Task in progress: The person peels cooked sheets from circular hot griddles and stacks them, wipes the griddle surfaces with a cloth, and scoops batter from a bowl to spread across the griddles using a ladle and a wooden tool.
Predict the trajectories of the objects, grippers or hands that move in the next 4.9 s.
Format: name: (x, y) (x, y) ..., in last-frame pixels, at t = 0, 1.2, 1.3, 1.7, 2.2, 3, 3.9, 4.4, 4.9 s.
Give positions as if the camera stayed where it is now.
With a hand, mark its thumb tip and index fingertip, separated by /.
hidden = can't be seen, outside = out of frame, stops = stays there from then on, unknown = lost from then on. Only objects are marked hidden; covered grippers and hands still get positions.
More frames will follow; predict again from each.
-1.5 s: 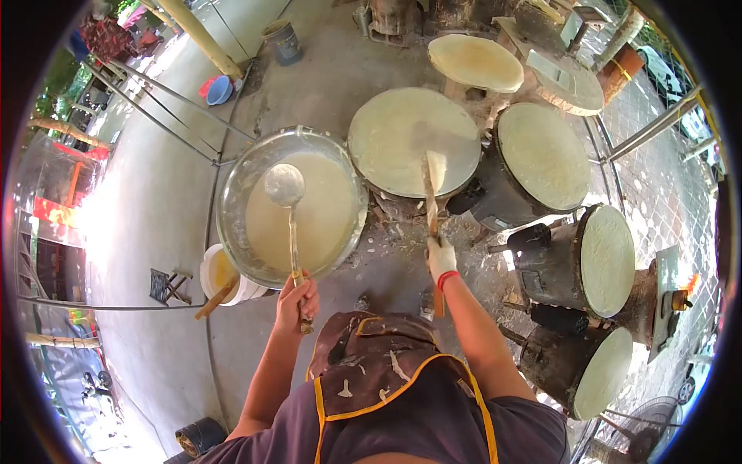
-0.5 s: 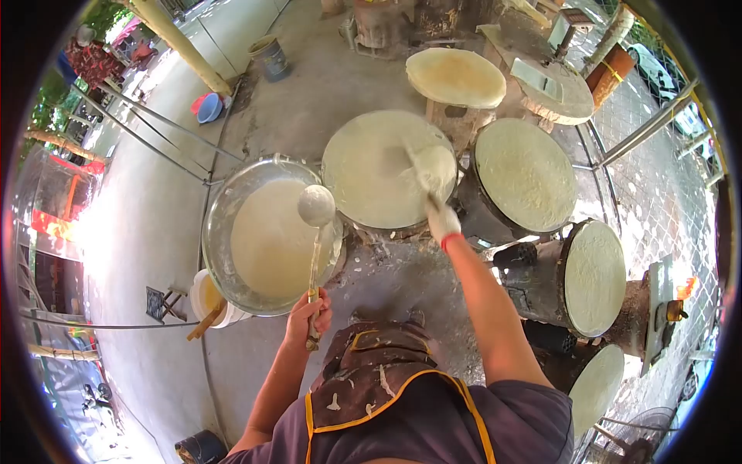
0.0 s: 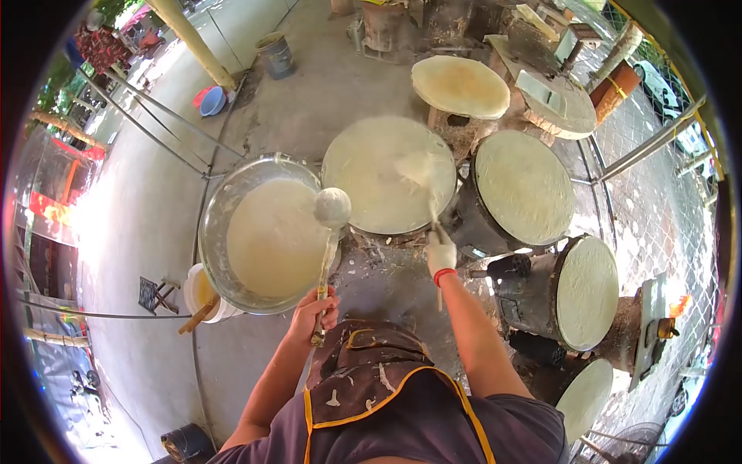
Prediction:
long-handled metal ladle: (329, 247) (324, 202) (324, 205) (385, 288) (511, 460) outside outside outside outside
flat wooden spreading stick: (435, 226) (417, 248) (406, 242) (474, 364) outside outside outside outside outside
left hand: (329, 298)/(333, 292) (319, 244)/(326, 243) (318, 248)/(324, 246) (362, 323)/(362, 319) outside outside outside outside outside
right hand: (433, 230)/(435, 223) (412, 241)/(411, 235) (404, 243)/(405, 236) (461, 372)/(462, 366) outside outside outside outside outside

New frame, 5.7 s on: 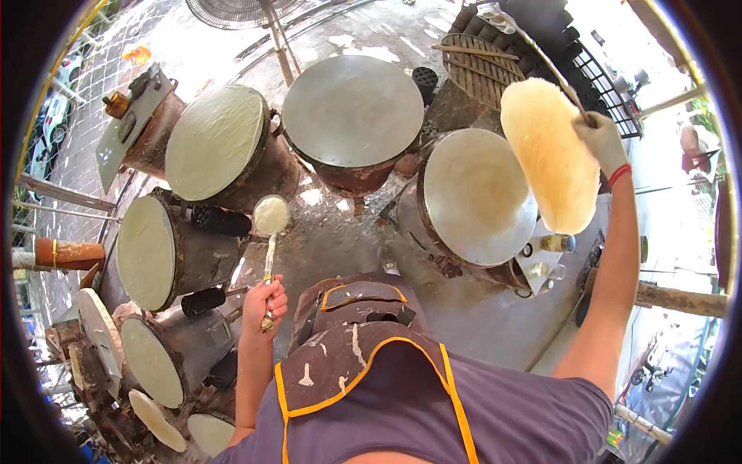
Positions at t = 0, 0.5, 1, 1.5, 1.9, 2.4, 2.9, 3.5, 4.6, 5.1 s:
long-handled metal ladle: (270, 253) (302, 191) (328, 162) (316, 140) (301, 136) (329, 135) (346, 140) (341, 142) outside outside
flat wooden spreading stick: (574, 102) (564, 43) (564, 75) (553, 24) (560, 23) (534, 109) (528, 114) (525, 112) (268, 427) outside
thin round cooked sheet: (550, 154) (505, 43) (528, 78) (534, 56) (511, 10) (485, 74) (484, 76) (476, 77) hidden hidden
thin round cooked sheet: (550, 154) (501, 48) (523, 86) (530, 63) (507, 16) (479, 80) (478, 81) (470, 83) hidden hidden
left hand: (274, 281)/(278, 277) (306, 219)/(311, 216) (332, 185)/(336, 184) (318, 176)/(324, 170) (307, 166)/(312, 162) (332, 163)/(337, 162) (349, 170)/(355, 167) (346, 176)/(350, 172) outside (365, 461)/(367, 461)
right hand: (576, 121)/(577, 126) (554, 19)/(553, 24) (571, 56)/(571, 59) outside/(558, 5) (561, 3)/(558, 5) (527, 102)/(527, 105) (521, 108)/(521, 109) (519, 109)/(518, 108) (282, 426)/(277, 422) outside

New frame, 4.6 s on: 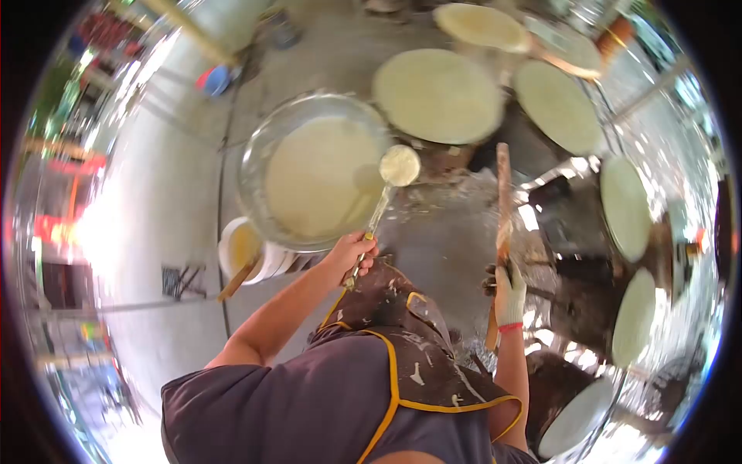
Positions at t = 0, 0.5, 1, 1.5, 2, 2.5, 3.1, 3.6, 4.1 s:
long-handled metal ladle: (381, 206) (303, 196) (245, 86) (303, 144) (505, 411) outside outside outside outside
flat wooden spreading stick: (502, 244) (348, 176) (292, 112) (381, 154) (465, 440) outside outside outside outside
left hand: (376, 242)/(376, 245) (304, 228)/(300, 227) (252, 116)/(250, 126) (305, 175)/(294, 178) (481, 415)/(475, 413) outside outside outside (538, 462)/outside
right hand: (499, 271)/(498, 260) (354, 179)/(355, 184) (297, 106)/(289, 110) (392, 165)/(389, 164) (447, 454)/(462, 447) outside outside outside outside

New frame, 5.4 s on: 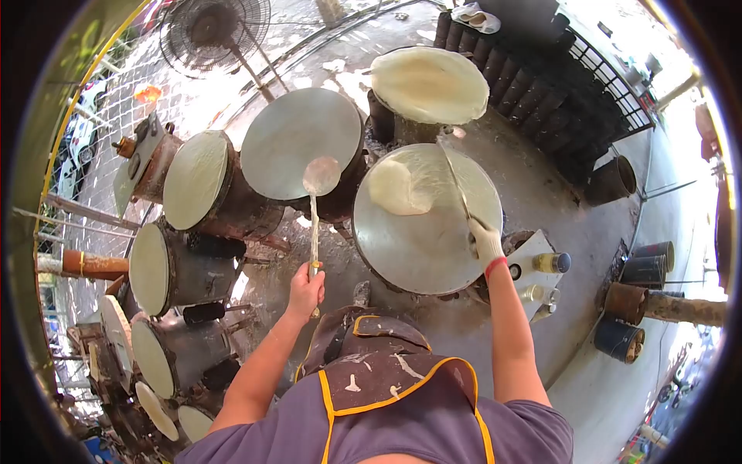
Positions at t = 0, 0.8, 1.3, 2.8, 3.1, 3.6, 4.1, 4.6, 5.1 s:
long-handled metal ladle: (314, 220) (351, 282) (356, 289) (241, 318) (292, 346) (342, 352) (330, 329) (348, 328) (361, 329)
flat wooden spreading stick: (467, 211) (476, 234) (435, 278) (365, 318) (418, 330) (434, 334) (447, 288) (452, 290) (477, 263)
left hand: (323, 273)/(323, 267) (337, 342)/(330, 327) (331, 338)/(326, 322) (243, 363)/(248, 354) (290, 390)/(299, 382) (336, 398)/(343, 388) (321, 374)/(327, 366) (337, 366)/(342, 360) (353, 362)/(354, 360)
right hand: (459, 229)/(455, 225) (466, 244)/(461, 243) (450, 291)/(445, 283) (364, 328)/(363, 324) (419, 342)/(420, 336) (435, 351)/(435, 343) (448, 306)/(456, 292) (450, 297)/(454, 287) (469, 273)/(467, 263)

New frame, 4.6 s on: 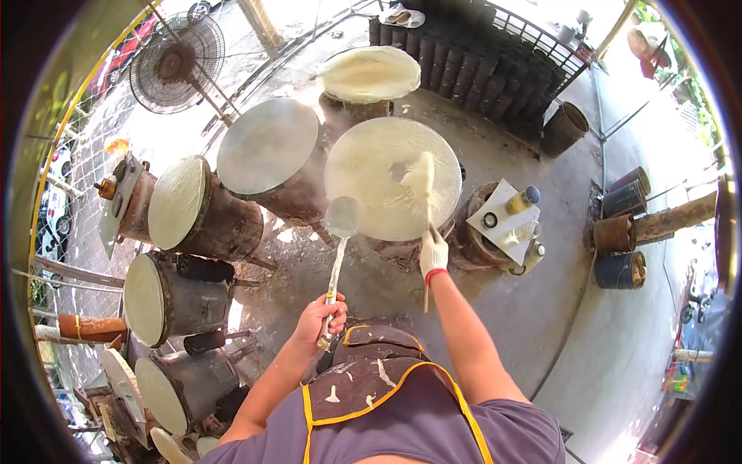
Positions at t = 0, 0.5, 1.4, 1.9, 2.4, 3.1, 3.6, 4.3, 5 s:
long-handled metal ladle: (339, 260) (351, 260) (349, 219) (248, 128) (250, 118) (224, 123) (211, 136) (177, 144) (159, 192)
flat wooden spreading stick: (430, 226) (445, 195) (407, 236) (322, 169) (280, 149) (262, 136) (265, 138) (268, 122) (271, 121)
left hand: (337, 303)/(340, 298) (351, 296)/(352, 296) (347, 252)/(351, 253) (249, 164)/(253, 162) (237, 146)/(239, 142) (206, 155)/(212, 138) (189, 169)/(196, 154) (177, 173)/(179, 169) (170, 212)/(172, 209)
right hand: (430, 231)/(431, 225) (440, 204)/(436, 198) (417, 246)/(417, 234) (321, 179)/(331, 170) (275, 154)/(287, 151) (259, 143)/(267, 144) (263, 141)/(270, 138) (264, 127)/(268, 127) (267, 126)/(269, 131)

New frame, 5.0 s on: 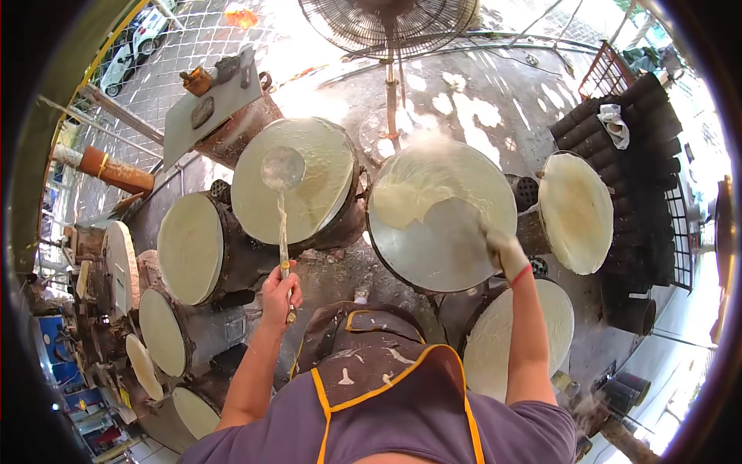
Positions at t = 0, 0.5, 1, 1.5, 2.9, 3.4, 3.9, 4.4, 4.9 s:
long-handled metal ladle: (283, 218) (291, 259) (280, 274) (223, 277) (341, 345) (332, 322) (338, 311) (358, 323) (391, 285)
flat wooden spreading stick: (489, 235) (490, 230) (443, 288) (359, 291) (449, 326) (495, 269) (477, 299) (472, 277) (436, 315)
left hand: (294, 276)/(296, 263) (304, 311)/(306, 298) (281, 322)/(288, 308) (218, 320)/(224, 315) (328, 391)/(334, 381) (317, 372)/(324, 363) (323, 355)/(328, 348) (346, 355)/(350, 352) (392, 322)/(388, 321)
right hand: (481, 241)/(476, 242) (491, 238)/(484, 238) (454, 302)/(449, 297) (350, 288)/(354, 284) (444, 338)/(444, 332) (486, 279)/(497, 268) (468, 296)/(472, 286) (473, 289)/(470, 279) (437, 328)/(434, 324)

